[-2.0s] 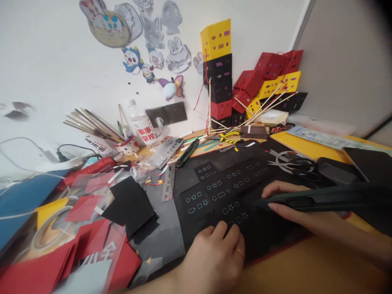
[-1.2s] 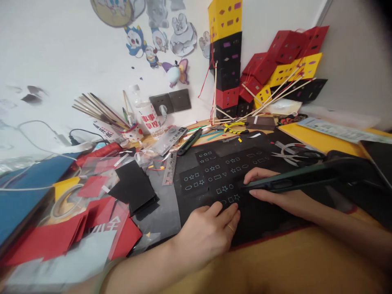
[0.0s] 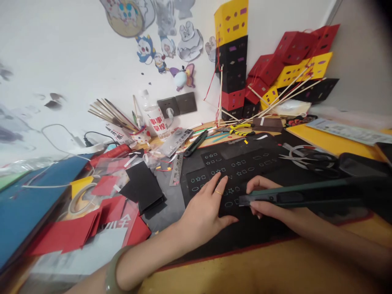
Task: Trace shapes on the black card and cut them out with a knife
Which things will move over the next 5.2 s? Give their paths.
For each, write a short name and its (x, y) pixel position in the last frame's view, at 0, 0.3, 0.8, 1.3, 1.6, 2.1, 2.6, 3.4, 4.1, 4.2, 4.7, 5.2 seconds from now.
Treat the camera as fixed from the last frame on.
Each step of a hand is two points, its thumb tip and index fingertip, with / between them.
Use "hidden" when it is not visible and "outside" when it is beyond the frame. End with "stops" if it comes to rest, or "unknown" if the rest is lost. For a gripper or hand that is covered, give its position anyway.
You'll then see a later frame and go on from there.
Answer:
dark green utility knife: (309, 195) (320, 183) (311, 174) (305, 190) (306, 193) (307, 192) (305, 193) (311, 202) (317, 219) (317, 218) (314, 204) (310, 202)
left hand: (234, 219)/(227, 176) (213, 202)/(208, 168) (194, 174)/(205, 163) (229, 222)/(233, 216) (229, 221)/(235, 216) (230, 220)/(234, 216) (229, 220)/(235, 216) (225, 220)/(236, 214) stops
right hand: (249, 198)/(250, 194) (259, 181)/(261, 180) (257, 183)/(258, 182) (248, 198)/(245, 198) (249, 199)/(247, 196) (249, 199)/(245, 197) (250, 200)/(246, 198) (252, 201)/(248, 198) (254, 208)/(250, 202) (255, 208)/(251, 202) (254, 203)/(251, 199) (252, 205)/(247, 203)

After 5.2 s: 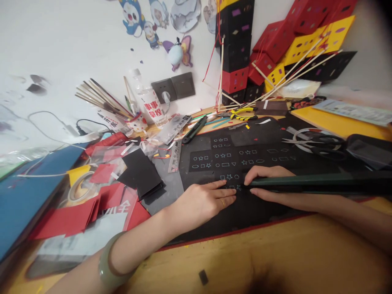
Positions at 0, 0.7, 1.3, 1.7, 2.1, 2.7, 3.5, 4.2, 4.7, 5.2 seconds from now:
black card with traced shapes: (227, 160) (227, 160) (226, 160) (227, 159) (229, 160) (233, 157) (218, 161) stops
dark green utility knife: (315, 184) (310, 168) (311, 160) (316, 152) (311, 144) (345, 119) (310, 125) (317, 159) (312, 164) (314, 169)
left hand: (225, 204)/(236, 200) (225, 205)/(236, 199) (224, 203)/(236, 200) (213, 197)/(233, 192) (217, 189)/(224, 186) (228, 191)/(232, 185) (235, 200)/(234, 202) (235, 189)/(236, 184) (235, 189)/(232, 187) (235, 190)/(237, 177)
right hand: (253, 189)/(248, 187) (252, 188)/(247, 189) (253, 184)/(251, 183) (255, 173)/(255, 170) (248, 164)/(247, 160) (262, 146)/(261, 143) (248, 149)/(248, 146) (253, 168)/(252, 165) (251, 169)/(252, 166) (253, 171)/(254, 168)

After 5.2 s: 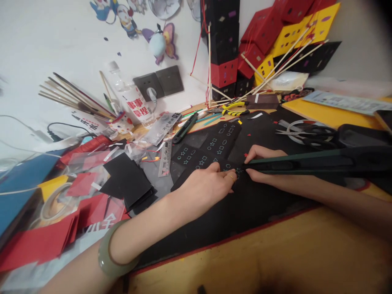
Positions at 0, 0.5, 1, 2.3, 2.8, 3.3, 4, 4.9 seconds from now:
black card with traced shapes: (210, 161) (211, 161) (212, 160) (209, 162) (210, 161) (210, 161) (199, 167) (203, 181)
dark green utility knife: (312, 163) (320, 153) (319, 146) (307, 160) (313, 159) (315, 135) (306, 141) (305, 138)
left hand: (231, 190)/(233, 176) (243, 193)/(236, 178) (236, 189)/(228, 158) (244, 190)/(230, 161) unknown
right hand: (249, 169)/(249, 166) (251, 165)/(251, 161) (247, 164)/(248, 161) (248, 171)/(244, 169) (252, 171)/(249, 168) (252, 155)/(253, 152) (248, 152)/(247, 147) (247, 152)/(245, 147)

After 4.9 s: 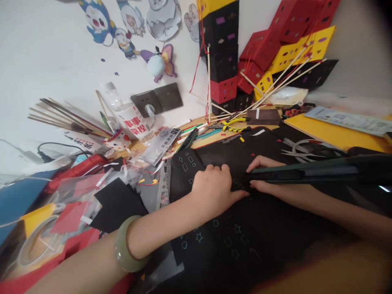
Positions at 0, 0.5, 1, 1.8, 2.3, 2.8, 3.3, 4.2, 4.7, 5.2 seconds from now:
black card with traced shapes: (205, 211) (215, 208) (216, 208) (216, 208) (216, 207) (216, 207) (216, 207) (211, 212) (224, 210) (218, 201)
dark green utility knife: (318, 171) (299, 188) (295, 196) (295, 189) (291, 178) (290, 178) (292, 180) (297, 161) (304, 171) (355, 214)
left hand: (246, 192)/(224, 176) (231, 183)/(222, 182) (230, 183)/(222, 183) (230, 183)/(221, 183) (231, 183)/(222, 182) (230, 182)/(222, 183) (230, 182)/(222, 182) (253, 230)/(240, 208) (268, 287)/(270, 275) outside
right hand: (253, 180)/(251, 174) (247, 183)/(244, 178) (247, 184)/(242, 180) (249, 183)/(246, 179) (247, 183)/(242, 180) (247, 183)/(242, 179) (250, 185)/(244, 183) (237, 155)/(229, 149) (241, 172)/(235, 170) (272, 202)/(261, 196)

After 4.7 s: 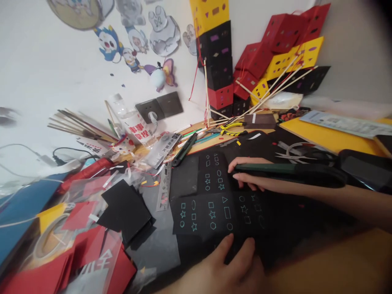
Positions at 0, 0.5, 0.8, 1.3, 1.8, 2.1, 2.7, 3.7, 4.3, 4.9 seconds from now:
black card with traced shapes: (219, 210) (212, 200) (211, 202) (210, 203) (209, 204) (209, 203) (211, 203) (209, 195) stops
dark green utility knife: (291, 172) (332, 210) (320, 203) (310, 207) (310, 215) (312, 227) (318, 231) (294, 206) (295, 215) (295, 217)
left hand: (256, 280)/(260, 270) outside/(206, 290) (232, 271)/(229, 236) (236, 267)/(233, 247) (239, 274)/(233, 246) (237, 271)/(234, 242) (237, 268)/(232, 237) (215, 250)/(221, 231) (216, 252)/(221, 230) (218, 251)/(220, 228)
right hand: (234, 174)/(230, 171) (260, 200)/(253, 195) (251, 211)/(245, 209) (246, 218)/(244, 218) (247, 220)/(244, 218) (247, 223)/(243, 221) (251, 225)/(248, 224) (234, 221)/(230, 218) (234, 222)/(230, 221) (237, 222)/(233, 221)

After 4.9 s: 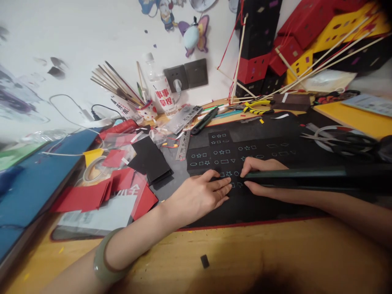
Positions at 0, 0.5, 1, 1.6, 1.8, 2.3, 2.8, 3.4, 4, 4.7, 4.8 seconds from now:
black card with traced shapes: (225, 157) (226, 157) (226, 157) (225, 157) (225, 157) (225, 157) (230, 155) stops
dark green utility knife: (312, 177) (312, 173) (305, 155) (308, 155) (310, 157) (314, 182) (317, 145) (275, 143) (276, 151) (277, 154) (278, 155)
left hand: (228, 199)/(231, 185) (228, 199)/(231, 185) (229, 199)/(233, 186) (228, 198)/(233, 186) (228, 199)/(233, 186) (227, 198)/(233, 186) (225, 199)/(232, 190) (204, 180)/(215, 177) (207, 186)/(222, 181) (203, 184)/(221, 180) (204, 184)/(222, 180)
right hand: (249, 181)/(246, 179) (249, 181)/(246, 178) (243, 179)/(242, 177) (244, 177)/(243, 174) (244, 178)/(243, 176) (245, 179)/(243, 179) (247, 167)/(248, 169) (227, 170)/(228, 171) (227, 173)/(227, 173) stops

